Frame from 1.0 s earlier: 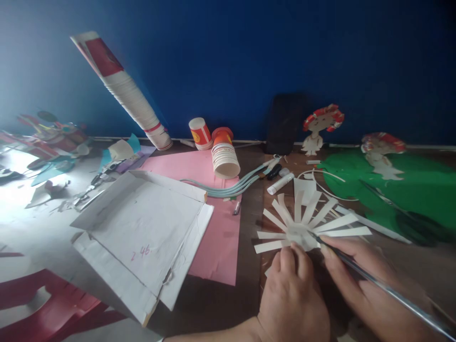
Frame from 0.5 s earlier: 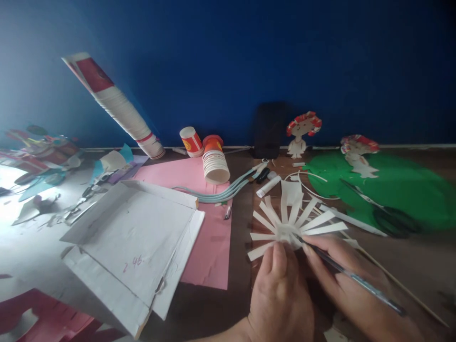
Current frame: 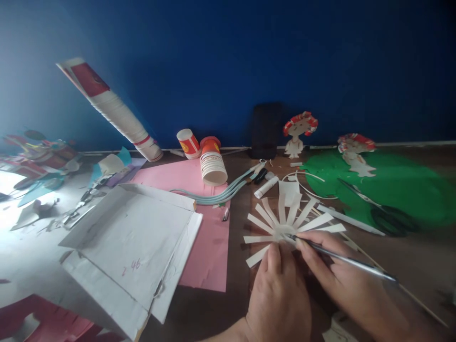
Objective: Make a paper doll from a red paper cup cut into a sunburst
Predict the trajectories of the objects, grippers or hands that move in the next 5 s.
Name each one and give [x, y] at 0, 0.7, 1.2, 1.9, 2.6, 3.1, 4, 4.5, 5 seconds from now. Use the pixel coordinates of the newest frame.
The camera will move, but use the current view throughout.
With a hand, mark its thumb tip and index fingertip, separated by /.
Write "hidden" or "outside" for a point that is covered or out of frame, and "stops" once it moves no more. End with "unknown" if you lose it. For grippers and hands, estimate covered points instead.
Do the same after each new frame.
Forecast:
ballpoint pen: [341, 256] [333, 252] [332, 251] [331, 251] [343, 256] [344, 251] [341, 248] stops
left hand: [295, 274]/[292, 248] [298, 272]/[292, 248] [295, 272]/[290, 248] [292, 272]/[291, 245] [296, 274]/[291, 248] [295, 276]/[289, 254] [303, 284]/[292, 259] stops

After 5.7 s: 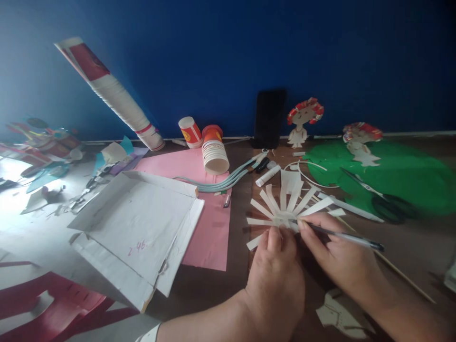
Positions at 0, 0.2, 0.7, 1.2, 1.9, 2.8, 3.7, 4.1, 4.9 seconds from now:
ballpoint pen: [335, 234] [335, 234] [336, 234] [337, 235] [338, 235] [337, 235] [334, 234] [333, 234] [393, 261]
left hand: [298, 264]/[291, 244] [298, 264]/[291, 244] [299, 266]/[291, 243] [298, 265]/[292, 241] [299, 263]/[292, 240] [299, 263]/[292, 240] [297, 263]/[290, 242] [298, 262]/[292, 240] [290, 254]/[285, 248]
right hand: [303, 224]/[300, 227] [302, 224]/[300, 227] [303, 224]/[301, 227] [303, 225]/[302, 227] [303, 226]/[303, 227] [303, 225]/[301, 227] [301, 225]/[300, 225] [300, 225]/[300, 226] [330, 234]/[324, 220]

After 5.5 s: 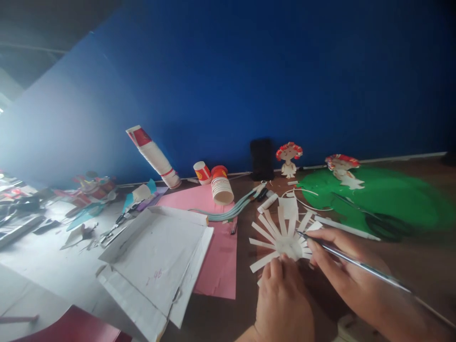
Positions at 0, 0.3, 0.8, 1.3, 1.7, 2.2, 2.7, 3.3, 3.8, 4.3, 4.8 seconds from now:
ballpoint pen: [353, 261] [345, 261] [336, 254] stops
left hand: [293, 280]/[286, 257] [302, 282]/[294, 265] [304, 289]/[293, 270] [307, 294]/[294, 274] [307, 293]/[296, 275] [307, 294]/[296, 279] [307, 293]/[298, 276] [308, 293]/[296, 277] [308, 294]/[296, 280] stops
right hand: [311, 244]/[308, 236] [308, 246]/[306, 243] [304, 249]/[304, 250] stops

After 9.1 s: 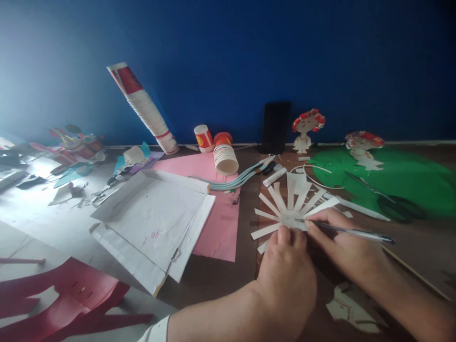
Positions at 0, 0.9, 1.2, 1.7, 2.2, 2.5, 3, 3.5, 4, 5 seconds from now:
ballpoint pen: [343, 230] [344, 230] [344, 231] [373, 242] [354, 234] [352, 232] [348, 231] [348, 231] [351, 238] [339, 232]
right hand: [307, 221]/[308, 222] [307, 222]/[308, 223] [307, 222]/[308, 223] [317, 223]/[317, 219] [310, 222]/[311, 221] [310, 222]/[312, 222] [307, 222]/[310, 224] [307, 222]/[309, 222] [306, 225]/[307, 223] [300, 223]/[301, 223]

